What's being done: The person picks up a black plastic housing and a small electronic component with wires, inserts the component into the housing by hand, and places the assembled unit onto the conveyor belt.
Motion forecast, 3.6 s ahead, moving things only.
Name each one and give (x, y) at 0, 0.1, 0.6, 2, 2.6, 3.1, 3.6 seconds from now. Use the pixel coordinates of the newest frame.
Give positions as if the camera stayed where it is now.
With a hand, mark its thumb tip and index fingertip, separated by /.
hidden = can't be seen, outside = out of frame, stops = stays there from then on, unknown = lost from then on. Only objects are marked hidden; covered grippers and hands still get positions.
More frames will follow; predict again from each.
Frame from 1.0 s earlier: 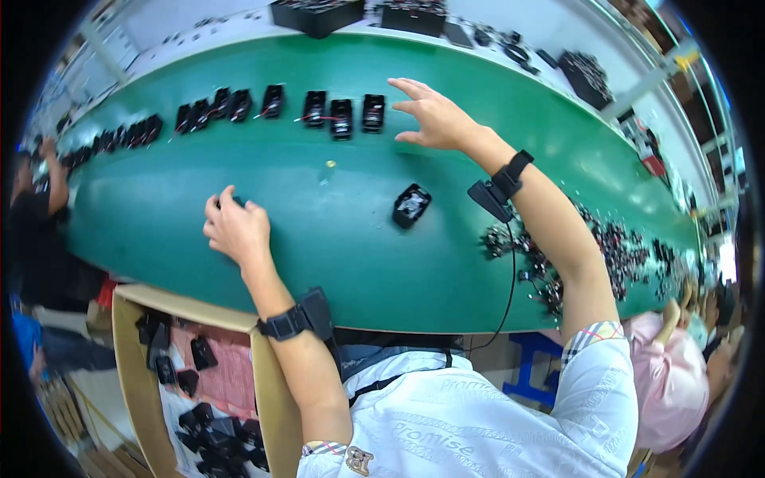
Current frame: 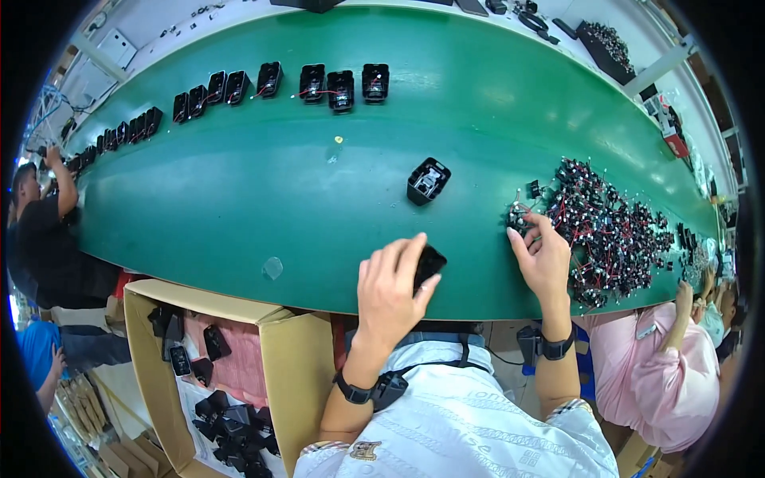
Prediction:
black plastic housing: (426, 265) (368, 223) hidden (422, 97) stops
black plastic housing: (428, 180) (428, 180) (428, 180) (448, 258) (457, 290) (447, 283) (449, 298)
small wired electronic component: hidden hidden hidden (567, 216) (471, 261) (473, 293) (444, 320)
left hand: (442, 286)/(419, 242) (392, 225)/(364, 193) (436, 97)/(416, 75) (435, 274)/(445, 223) (448, 254)/(468, 245) (430, 258)/(450, 239) (436, 266)/(454, 266)
right hand: (514, 233)/(528, 216) (514, 238)/(527, 224) (507, 243)/(515, 227) (572, 216)/(573, 208) (477, 269)/(498, 237) (480, 302)/(485, 292) (452, 320)/(451, 314)

